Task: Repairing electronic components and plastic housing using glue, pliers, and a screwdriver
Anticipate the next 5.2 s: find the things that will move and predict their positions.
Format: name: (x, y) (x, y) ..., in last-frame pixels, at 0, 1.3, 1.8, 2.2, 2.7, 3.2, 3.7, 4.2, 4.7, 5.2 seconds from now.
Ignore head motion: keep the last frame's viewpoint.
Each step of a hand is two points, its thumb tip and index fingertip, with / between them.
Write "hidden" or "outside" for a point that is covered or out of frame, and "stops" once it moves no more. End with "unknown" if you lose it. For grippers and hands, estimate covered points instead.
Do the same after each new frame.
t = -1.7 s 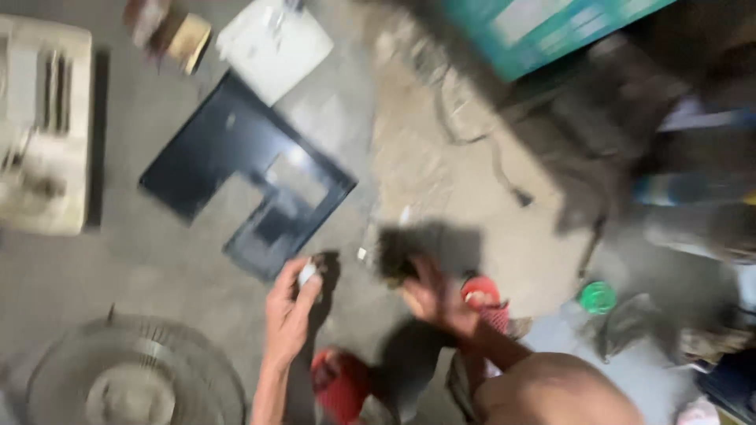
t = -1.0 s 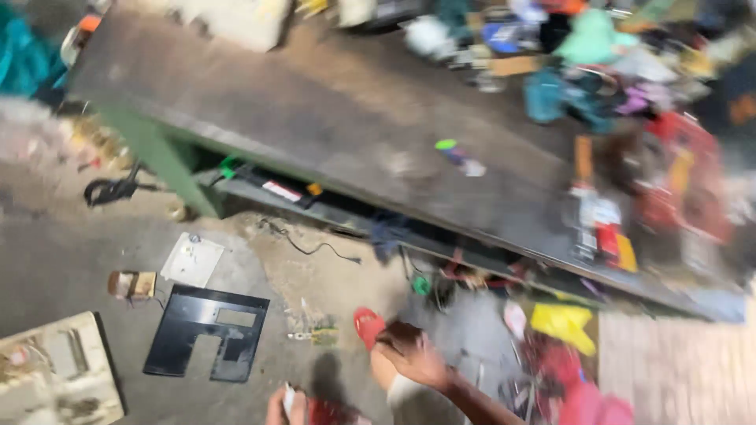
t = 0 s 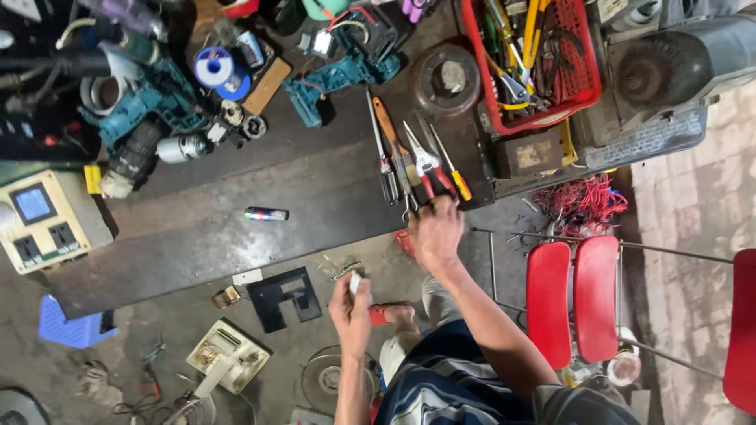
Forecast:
small white glue bottle: (354, 282) (357, 296) (313, 360) (303, 390) (305, 390) (323, 373) (329, 367) (328, 370) (335, 366) (347, 365)
metal scissors: (406, 189) (409, 303) (344, 353) (338, 369) (356, 379) (363, 369) (362, 361) stops
left hand: (365, 281)/(365, 276) (369, 290)/(369, 281) (330, 350)/(318, 346) (317, 379)/(308, 374) (311, 386)/(312, 383) (329, 371)/(331, 362) (336, 363)/(334, 350) (333, 367)/(336, 357) (340, 361)/(345, 352) (351, 358)/(359, 357)
right hand: (410, 218)/(420, 217) (409, 321)/(420, 319) (360, 383)/(361, 380) (349, 411)/(361, 405) (372, 408)/(378, 387) (369, 407)/(385, 382) (370, 407)/(384, 382) (374, 404)/(386, 377) (371, 393)/(384, 381) (373, 382)/(395, 380)

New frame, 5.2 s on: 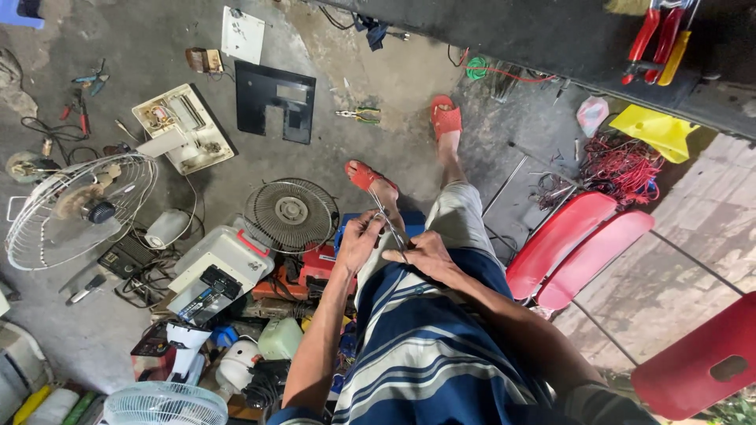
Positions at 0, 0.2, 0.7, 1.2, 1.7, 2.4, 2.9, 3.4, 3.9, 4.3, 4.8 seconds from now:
small white glue bottle: (373, 224) (374, 223) (372, 215) (382, 242) (364, 213) (437, 25) (432, 21) (426, 3) stops
metal scissors: (392, 230) (393, 230) (407, 206) (501, 196) (568, 49) (543, 92) stops
left hand: (383, 219)/(389, 222) (382, 220)/(388, 226) (381, 218)/(385, 209) (392, 241)/(396, 223) (363, 223)/(355, 204) (457, 31)/(447, 3) (447, 37)/(434, 1) (442, 20)/outside (443, 19)/outside (440, 21)/outside (444, 22)/outside
right hand: (394, 253)/(417, 261) (393, 252)/(418, 261) (402, 238)/(421, 247) (479, 198)/(503, 185) (532, 98)/(578, 91) outside outside outside outside outside outside

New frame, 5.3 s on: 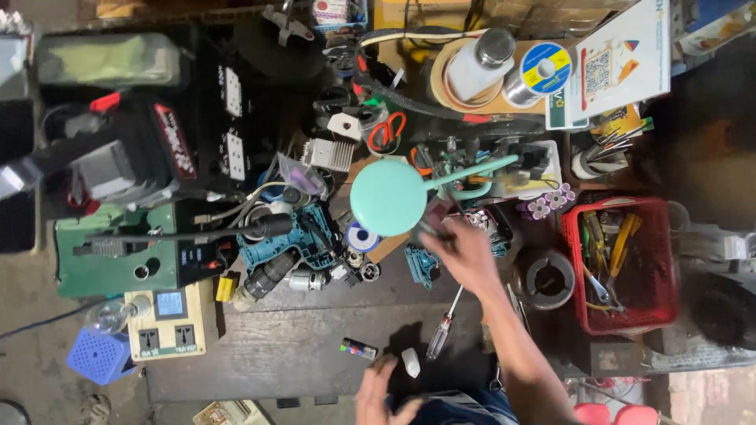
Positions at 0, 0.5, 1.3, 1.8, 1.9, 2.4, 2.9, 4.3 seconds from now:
black switch with red wires: (435, 224) (486, 313) (472, 291) (466, 276) (455, 268) (392, 187) hidden hidden
left hand: (422, 396)/(395, 359) (395, 222)/(386, 200) (376, 194)/(375, 178) (362, 204)/(361, 210) (369, 200)/(376, 190) (357, 320)/(358, 339) (395, 368)/(394, 376) (422, 349)/(412, 334)
right hand: (426, 239)/(434, 229) (479, 326)/(475, 320) (464, 306)/(464, 294) (458, 294)/(458, 281) (450, 284)/(449, 272) (386, 198)/(400, 190) (436, 272)/(436, 274) (422, 353)/(417, 350)

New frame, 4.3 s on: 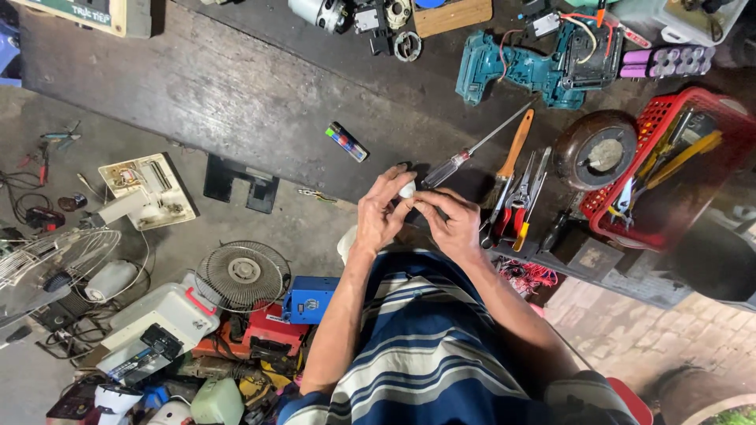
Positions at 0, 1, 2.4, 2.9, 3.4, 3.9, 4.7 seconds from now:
small white glue bottle: (406, 189) (402, 187) (401, 189) (408, 183) (403, 193) (342, 300) (321, 206)
thin metal pin: (416, 196) hidden (428, 189) outside hidden hidden hidden
left hand: (418, 199)/(414, 175) (408, 190)/(412, 174) (416, 197)/(412, 176) (423, 195)/(415, 170) (418, 193)/(411, 171) (361, 293)/(341, 286) (330, 203)/(319, 198)
right hand: (419, 201)/(415, 196) (404, 194)/(411, 204) (438, 191)/(436, 185) outside (515, 65)/(531, 45) (388, 267)/(386, 263) (328, 159)/(330, 156)

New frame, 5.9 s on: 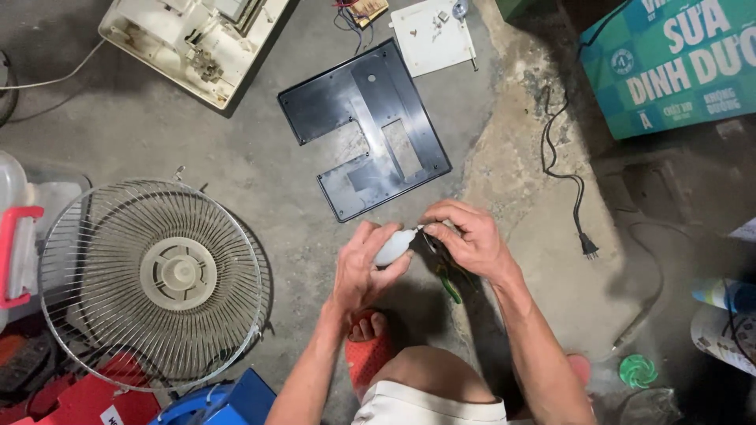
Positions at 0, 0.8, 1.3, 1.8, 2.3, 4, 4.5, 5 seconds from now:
small white glue bottle: (395, 247) (391, 248) (390, 249) (393, 248) (390, 251) outside hidden hidden
left hand: (409, 253)/(400, 226) (403, 253)/(396, 229) (403, 253)/(395, 231) (394, 258)/(398, 246) (408, 250)/(392, 235) unknown

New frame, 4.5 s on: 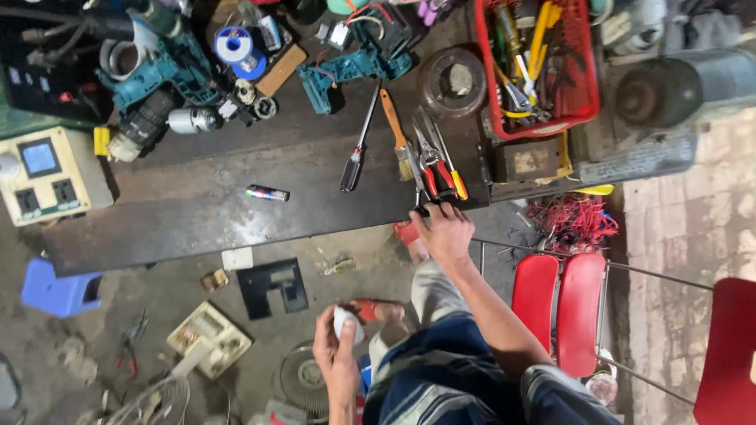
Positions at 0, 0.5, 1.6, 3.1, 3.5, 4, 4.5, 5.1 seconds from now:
small white glue bottle: (346, 323) (352, 318) (317, 356) outside outside outside outside outside
metal scissors: (419, 187) (418, 200) (416, 250) (277, 406) (278, 403) (275, 401) (271, 404) (286, 396)
left hand: (349, 327)/(342, 308) (352, 311)/(346, 296) (320, 349)/(318, 329) outside (258, 424)/outside outside/(246, 409) outside/(221, 412) outside/(229, 408)
right hand: (419, 211)/(430, 207) (421, 228)/(435, 221) (412, 290)/(417, 280) (296, 392)/(321, 377) (301, 382)/(324, 375) (304, 383)/(321, 378) (302, 382)/(317, 386) (302, 410)/(316, 383)

